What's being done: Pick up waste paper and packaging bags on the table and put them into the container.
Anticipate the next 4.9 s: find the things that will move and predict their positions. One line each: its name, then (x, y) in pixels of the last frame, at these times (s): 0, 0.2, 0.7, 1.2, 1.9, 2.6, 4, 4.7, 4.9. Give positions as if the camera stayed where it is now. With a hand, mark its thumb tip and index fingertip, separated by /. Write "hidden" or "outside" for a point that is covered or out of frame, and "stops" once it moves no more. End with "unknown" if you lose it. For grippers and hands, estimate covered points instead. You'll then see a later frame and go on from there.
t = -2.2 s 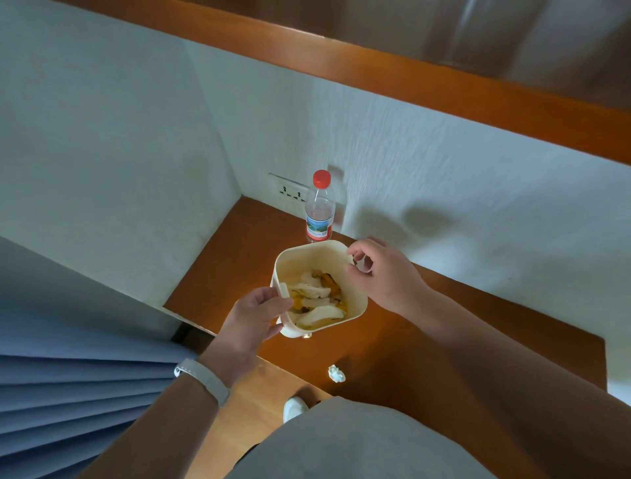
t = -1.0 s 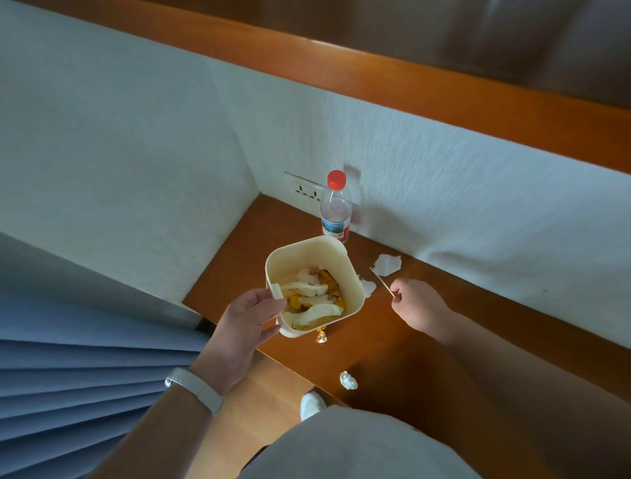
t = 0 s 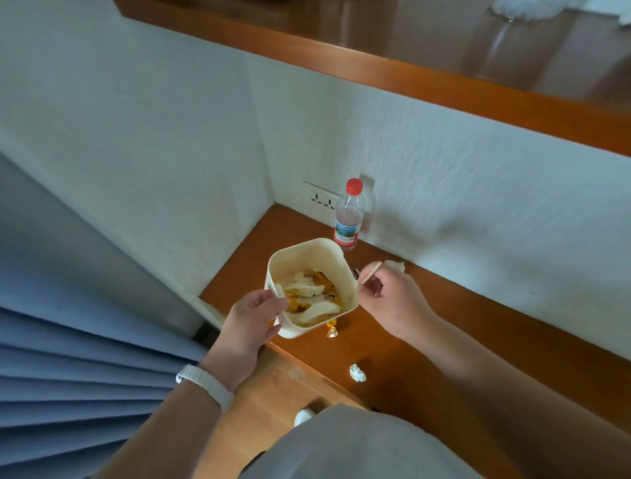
cream plastic container: (312, 286) (308, 287) (315, 274) (313, 274) (318, 286) (322, 299) (311, 290) (311, 321) (312, 321)
thin wooden stick: (369, 277) (343, 292) (356, 280) (354, 280) (358, 295) (362, 312) (354, 301) (357, 332) (358, 330)
flat white paper scrap: (395, 266) (395, 266) (395, 266) (389, 268) (385, 271) (313, 282) (308, 279) (306, 311) (307, 313)
left hand: (285, 298)/(285, 297) (284, 299)/(284, 298) (290, 285)/(289, 285) (288, 286)/(287, 287) (293, 299)/(293, 297) (293, 309)/(297, 310) (283, 303)/(284, 302) (281, 331)/(284, 330) (281, 337)/(285, 333)
right hand: (356, 288)/(358, 284) (353, 291)/(352, 286) (364, 283)/(365, 278) (392, 279)/(392, 262) (394, 273)/(390, 269) (328, 265)/(325, 256) (382, 283)/(381, 280) (302, 291)/(300, 271) (330, 280)/(328, 271)

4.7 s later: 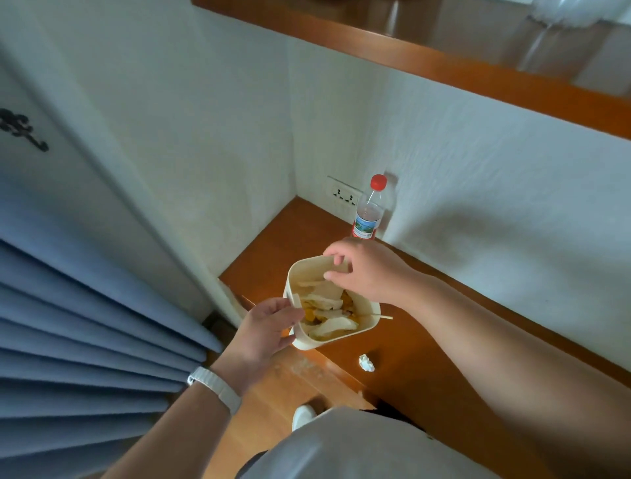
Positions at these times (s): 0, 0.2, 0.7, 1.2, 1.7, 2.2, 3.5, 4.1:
cream plastic container: (330, 302) (331, 302) (312, 339) (306, 365) (287, 336) (270, 302) (272, 285) (275, 277)
thin wooden stick: (374, 316) (374, 315) (359, 342) (354, 365) (335, 343) (314, 316) (312, 302) (317, 291)
flat white paper scrap: (326, 291) (328, 293) (314, 329) (308, 356) (285, 327) (263, 290) (267, 272) (270, 264)
crumpled white paper ball: (366, 362) (366, 362) (366, 362) (367, 365) (368, 353) (322, 274) hidden hidden
gold candy wrapper: (346, 309) (346, 309) (346, 309) (346, 309) (346, 309) (346, 309) (342, 299) (340, 263)
left hand: (301, 308)/(304, 309) (301, 314)/(304, 311) (284, 357)/(289, 355) (279, 391)/(281, 390) (259, 354)/(262, 355) (239, 312)/(245, 310) (242, 295)/(245, 293) (246, 287)/(250, 285)
right hand: (326, 271)/(324, 254) (353, 263)/(351, 256) (366, 366)/(360, 343) (362, 372)/(356, 350) (368, 353)/(367, 351) (316, 279)/(319, 271) (333, 309)/(346, 306) (340, 275)/(344, 270)

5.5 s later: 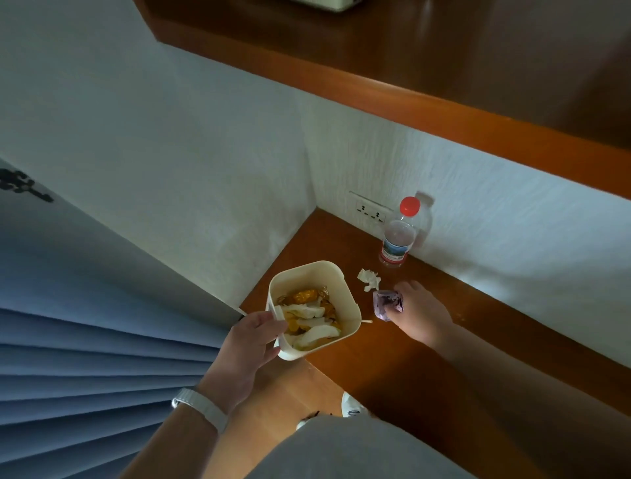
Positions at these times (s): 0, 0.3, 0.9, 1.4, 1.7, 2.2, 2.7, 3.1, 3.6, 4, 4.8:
cream plastic container: (314, 308) (313, 304) (327, 316) (339, 323) (338, 328) (314, 317) (296, 317) (298, 310) (307, 305) (318, 293) (283, 292)
thin wooden stick: (360, 320) (359, 316) (374, 328) (391, 335) (388, 343) (360, 325) (342, 323) (343, 317) (353, 315) (365, 302) (327, 298)
gold candy wrapper: (306, 295) (305, 292) (318, 303) (330, 308) (327, 308) (322, 307) (306, 307) (308, 300) (313, 294) hidden hidden
purple packaging bag: (387, 303) (383, 303) (387, 299) (348, 288) (320, 315) (296, 309) (278, 311) (280, 304) (289, 298) (298, 285) (265, 290)
twisted white paper strip: (372, 284) (372, 284) (372, 284) hidden hidden hidden (368, 285) (370, 294) (337, 260) (311, 274) (271, 276)
small white paper scrap: (366, 276) (366, 276) (366, 276) (366, 276) (366, 276) (366, 276) (366, 276) (366, 276) hidden hidden (356, 267)
left hand: (283, 323)/(285, 318) (284, 320)/(286, 318) (296, 331)/(299, 330) (310, 334)/(314, 333) (309, 339)/(313, 338) (285, 334)/(289, 332) (267, 337)/(273, 334) (270, 329)/(276, 327) (277, 321)/(281, 318) (288, 304)/(293, 301) (253, 311)/(260, 308)
right hand: (386, 307)/(394, 293) (385, 314)/(388, 296) (397, 312)/(395, 312) (364, 309)/(367, 309) (339, 315)/(341, 319) (356, 274)/(355, 268) (369, 293)/(366, 274) (374, 297)/(372, 292) (340, 269)/(339, 260) (317, 263)/(313, 251) (358, 273)/(355, 263)

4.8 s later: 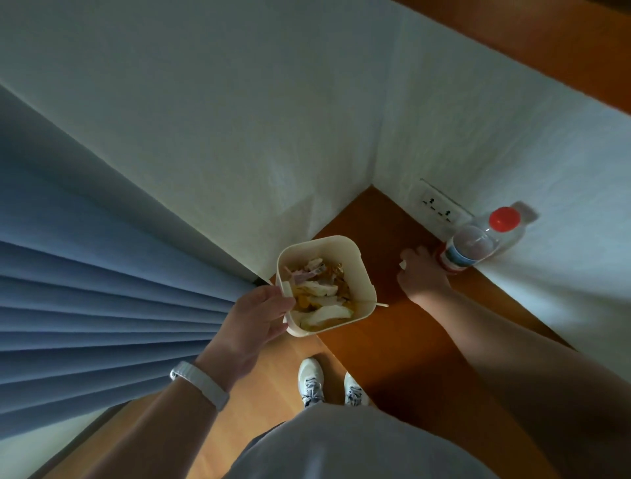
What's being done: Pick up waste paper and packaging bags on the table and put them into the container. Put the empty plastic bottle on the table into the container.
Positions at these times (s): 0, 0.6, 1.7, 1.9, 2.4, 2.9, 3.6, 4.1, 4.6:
cream plastic container: (325, 285) (341, 283) (359, 282) (362, 280) (365, 283) (349, 277) (347, 292) (346, 288) (352, 280)
plastic bottle with red cap: (474, 242) (474, 242) (474, 242) (473, 243) (467, 239) (470, 212) (374, 257) stops
thin wooden stick: (375, 304) (390, 306) (409, 309) (413, 307) (416, 309) (403, 300) (395, 329) (397, 317) hidden
purple packaging bag: (304, 276) (320, 269) (338, 264) (342, 262) (344, 268) (328, 259) (319, 266) (318, 263) (327, 257)
twisted white paper strip: (314, 264) (332, 260) (351, 258) (356, 255) (357, 260) (339, 253) hidden hidden hidden
small white paper scrap: (403, 264) (406, 236) (361, 271) (366, 269) (367, 274) (350, 266) hidden hidden hidden
left hand: (289, 300)/(297, 298) (305, 292)/(309, 288) (323, 285)/(323, 279) (326, 284)/(325, 278) (328, 288)/(327, 282) (314, 282)/(314, 278) (311, 291)/(314, 288) (309, 291)/(312, 286) (320, 288)/(321, 284)
right hand: (405, 272)/(404, 259) (395, 242)/(399, 230) (482, 229)/(537, 201) (472, 225)/(521, 203) (462, 234)/(498, 220) (499, 222)/(547, 188) (390, 253)/(411, 244) (375, 279)/(399, 243) (375, 293)/(390, 250)

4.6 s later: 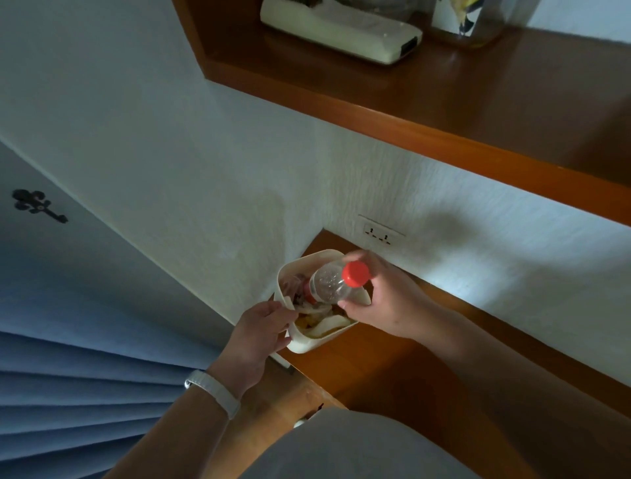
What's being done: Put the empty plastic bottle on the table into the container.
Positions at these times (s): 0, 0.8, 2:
cream plastic container: (319, 301) (306, 299) (320, 257)
plastic bottle with red cap: (331, 282) (313, 294) (320, 258)
purple packaging bag: (295, 286) (283, 288) (298, 251)
left hand: (294, 314)/(294, 311) (280, 318)/(285, 316) (309, 275)/(311, 270)
right hand: (338, 303)/(341, 265) (359, 297)/(360, 257) (338, 260)/(349, 248)

